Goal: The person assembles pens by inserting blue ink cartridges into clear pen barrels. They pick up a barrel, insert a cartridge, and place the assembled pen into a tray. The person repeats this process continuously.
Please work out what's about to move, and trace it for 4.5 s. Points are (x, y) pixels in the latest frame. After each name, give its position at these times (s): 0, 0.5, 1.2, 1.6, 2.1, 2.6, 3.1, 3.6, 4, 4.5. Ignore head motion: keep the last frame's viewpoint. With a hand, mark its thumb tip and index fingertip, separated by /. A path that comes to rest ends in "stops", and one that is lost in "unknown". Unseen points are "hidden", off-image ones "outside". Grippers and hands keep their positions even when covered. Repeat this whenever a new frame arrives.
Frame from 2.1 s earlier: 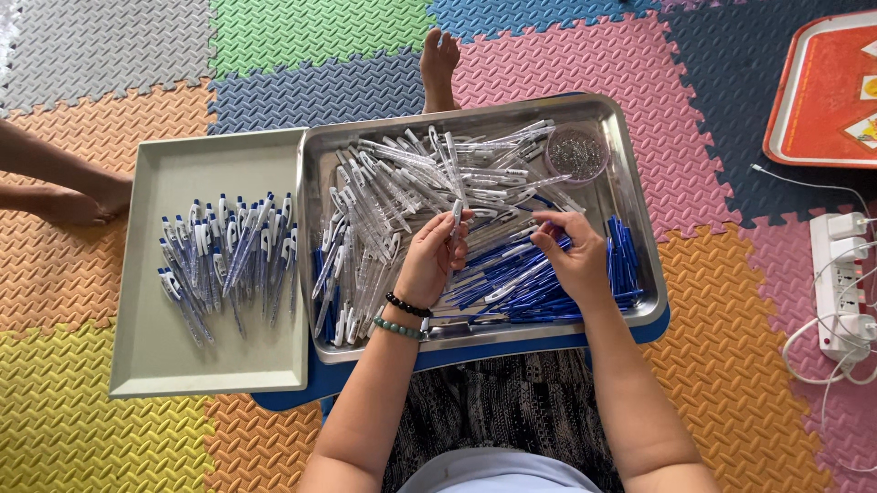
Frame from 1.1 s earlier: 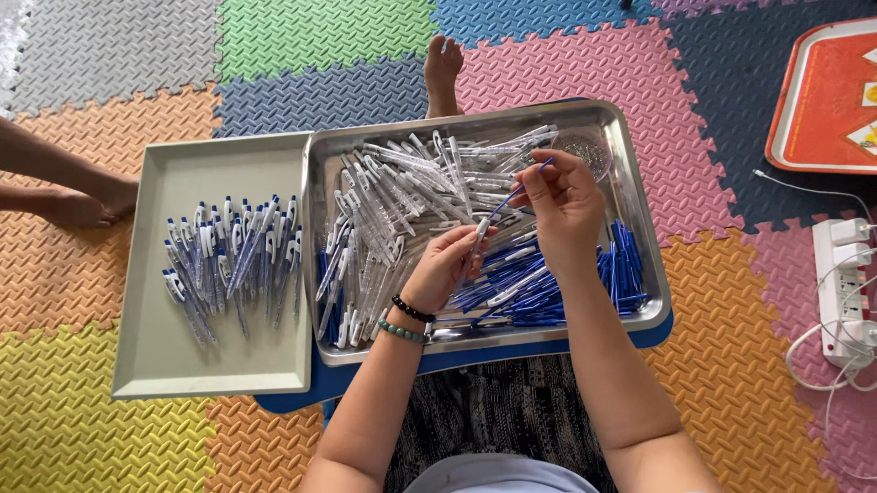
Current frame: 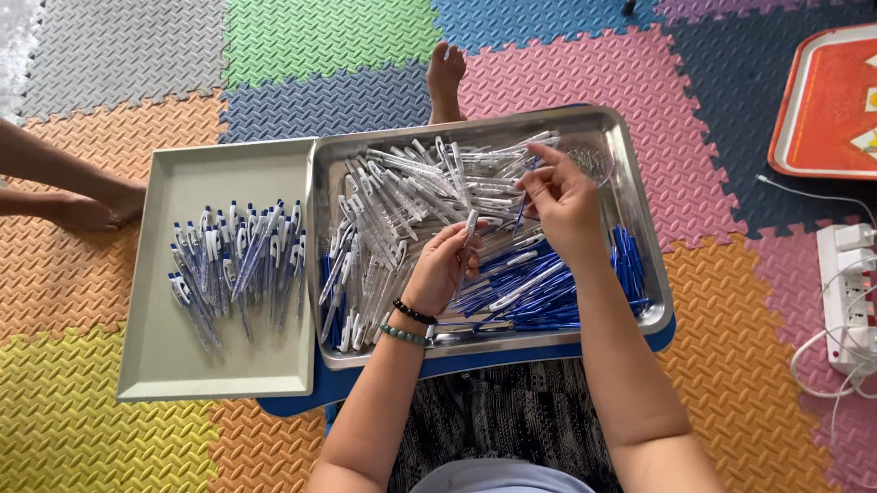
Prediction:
thin blue ink cartridge: (526, 192) (499, 180) (469, 250) hidden hidden hidden hidden hidden hidden hidden
right hand: (526, 175)/(529, 149) (508, 152)/(511, 129) (499, 197)/(489, 203) (538, 234)/(539, 231) (486, 250)/(474, 239) (544, 141)/(540, 101) (551, 235)/(549, 225) (568, 233)/(570, 226) (560, 234)/(561, 228) (562, 237)/(566, 235)

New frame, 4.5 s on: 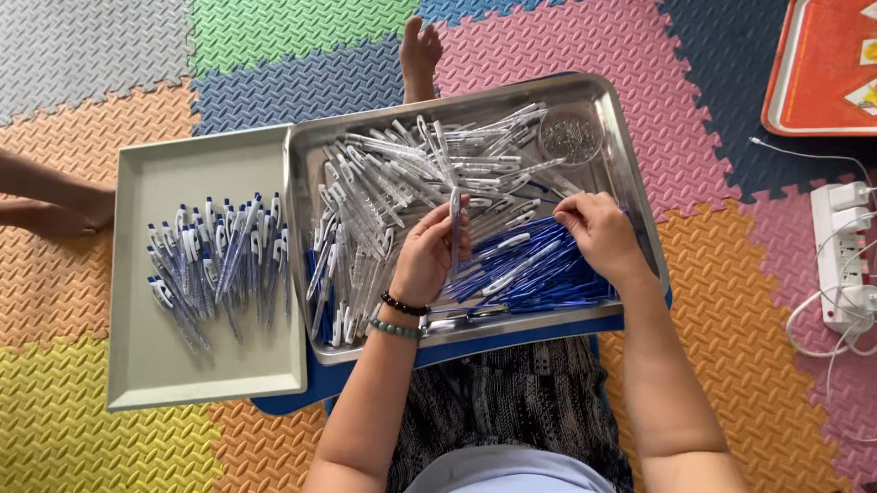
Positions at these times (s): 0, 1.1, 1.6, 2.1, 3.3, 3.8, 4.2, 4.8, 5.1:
blue pen plunger: hidden (482, 213) (496, 186) (490, 184) (474, 190) (471, 204) hidden hidden hidden
left hand: (452, 219)/(465, 198) (452, 212)/(469, 209) (465, 223)/(479, 213) (465, 223)/(478, 214) (459, 222)/(474, 212) (460, 223)/(476, 214) stops
right hand: (553, 216)/(558, 213) (479, 214)/(487, 205) (497, 174)/(508, 165) (487, 176)/(501, 167) (463, 191)/(475, 180) (465, 188)/(476, 194) (465, 190)/(476, 196) (470, 196)/(485, 202) (470, 193)/(484, 202)

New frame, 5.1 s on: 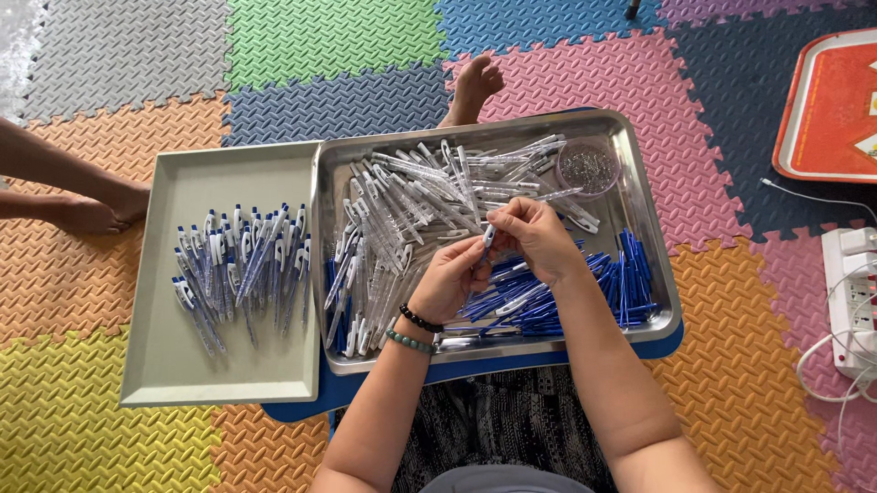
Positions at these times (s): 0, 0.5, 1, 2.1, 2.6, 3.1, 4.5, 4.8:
clear pen barrel with white clip: (484, 248) (482, 247) (482, 249) (484, 248) (480, 249) (268, 236) hidden hidden
blue pen plunger: hidden hidden hidden hidden (493, 216) (282, 207) hidden hidden
left hand: (482, 245)/(496, 238) (478, 242)/(495, 236) (481, 243)/(496, 236) (481, 245)/(497, 236) (480, 242)/(489, 226) (286, 249)/(277, 224) (483, 229)/(486, 215) (491, 241)/(502, 227)
right hand: (490, 214)/(502, 223) (488, 209)/(491, 218) (487, 212)/(493, 219) (490, 214)/(495, 222) (503, 213)/(500, 196) (592, 210)/(589, 201) (590, 154)/(595, 151) (563, 171)/(568, 163)

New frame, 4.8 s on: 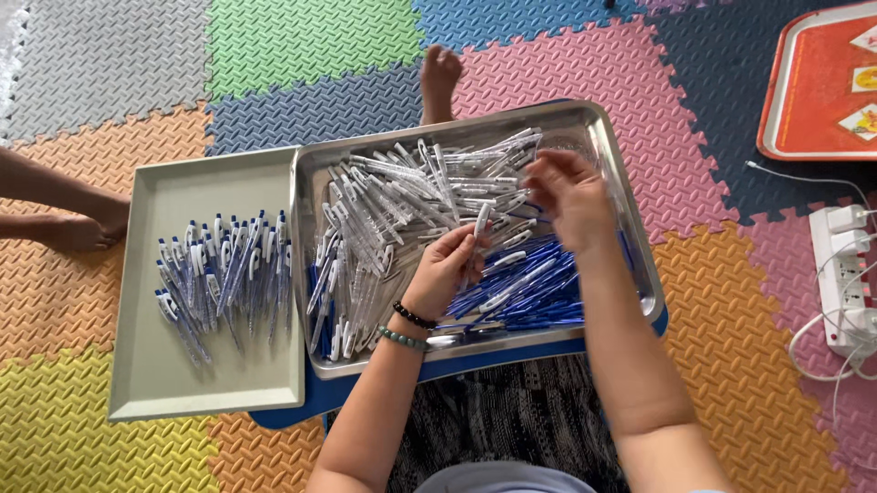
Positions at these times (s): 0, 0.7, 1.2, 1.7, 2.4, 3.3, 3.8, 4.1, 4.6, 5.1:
clear pen barrel with white clip: (477, 233) (474, 234) (465, 231) (470, 235) (475, 241) (471, 235) (449, 238) (448, 237) (447, 237) (443, 230)
thin blue ink cartridge: hidden hidden (540, 211) (553, 185) (527, 191) (469, 248) hidden hidden hidden hidden
left hand: (471, 237)/(482, 223) (468, 240)/(480, 225) (460, 235)/(472, 218) (464, 237)/(477, 222) (468, 244)/(481, 230) (466, 238)/(478, 224) (443, 236)/(457, 219) (443, 237)/(457, 217) (442, 234)/(455, 217) (452, 234)/(458, 214)
right hand: (537, 163)/(541, 155) (514, 187)/(514, 190) (549, 226)/(553, 221) (588, 181)/(597, 182) (571, 167)/(584, 165) (505, 198)/(500, 193) (550, 247)/(550, 242) (546, 256)/(548, 247) (550, 247)/(553, 242) (490, 238)/(503, 233)

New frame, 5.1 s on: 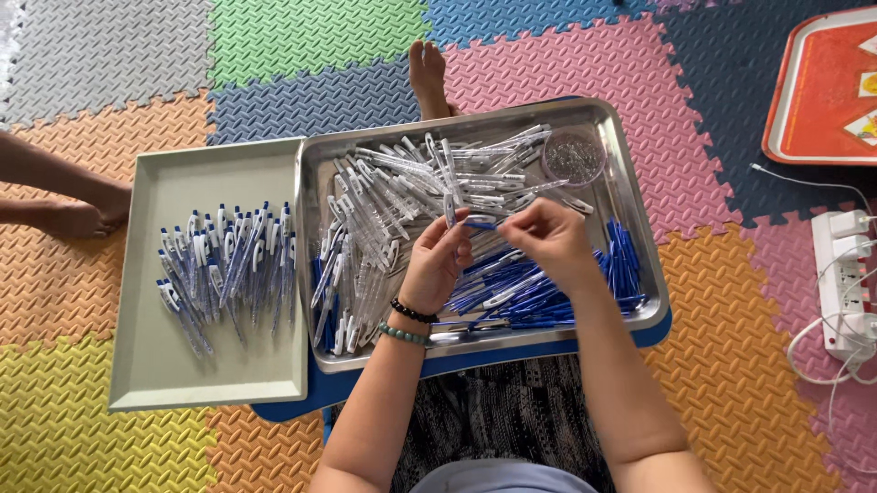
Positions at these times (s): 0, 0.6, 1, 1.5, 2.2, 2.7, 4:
clear pen barrel with white clip: (451, 226) (461, 227) (473, 235) (481, 238) stops
blue pen plunger: (481, 225) (495, 205) (514, 197) (506, 195) (508, 201) (507, 203) (495, 200)
left hand: (460, 230)/(466, 210) (457, 222)/(473, 207) (470, 232)/(481, 215) (476, 239)/(485, 222) (481, 243)/(492, 226) (482, 241)/(492, 224) (479, 238)/(489, 219)
right hand: (499, 234)/(512, 230) (503, 211)/(502, 203) (511, 192)/(516, 171) (510, 193)/(514, 172) (504, 198)/(499, 182) (502, 202)/(502, 185) (498, 184)/(492, 180)

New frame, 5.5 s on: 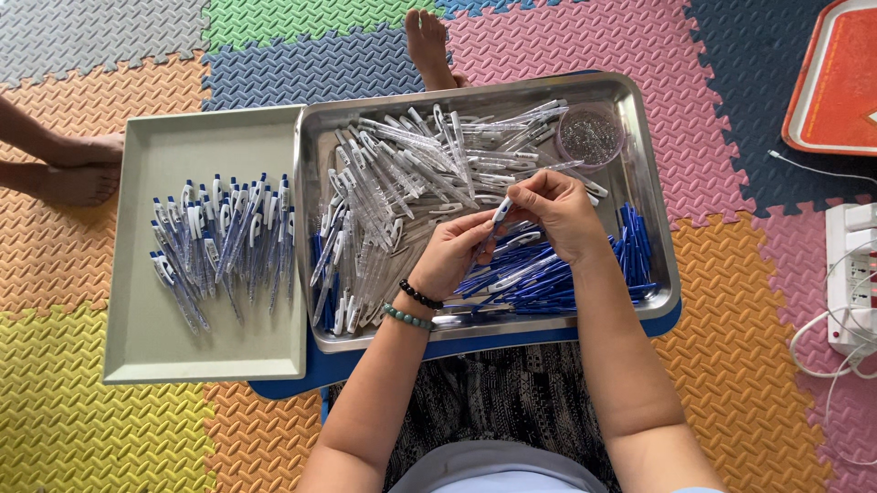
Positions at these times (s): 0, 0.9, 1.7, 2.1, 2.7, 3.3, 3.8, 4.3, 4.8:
clear pen barrel with white clip: (493, 225) (253, 205) hidden hidden hidden hidden hidden hidden hidden
blue pen plunger: (511, 197) (256, 171) hidden hidden hidden hidden hidden hidden hidden
clear pen barrel with white clip: hidden (520, 222) (519, 211) (486, 189) stops
left hand: (491, 227)/(502, 209) (264, 223)/(252, 185) (503, 222)/(511, 205) (482, 208)/(484, 196) stops
right hand: (507, 189)/(518, 195) (554, 203)/(554, 198) (573, 200)/(553, 200) (572, 144)/(576, 134) (607, 122)/(613, 121) (584, 146)/(585, 133) (589, 133)/(592, 130) stops

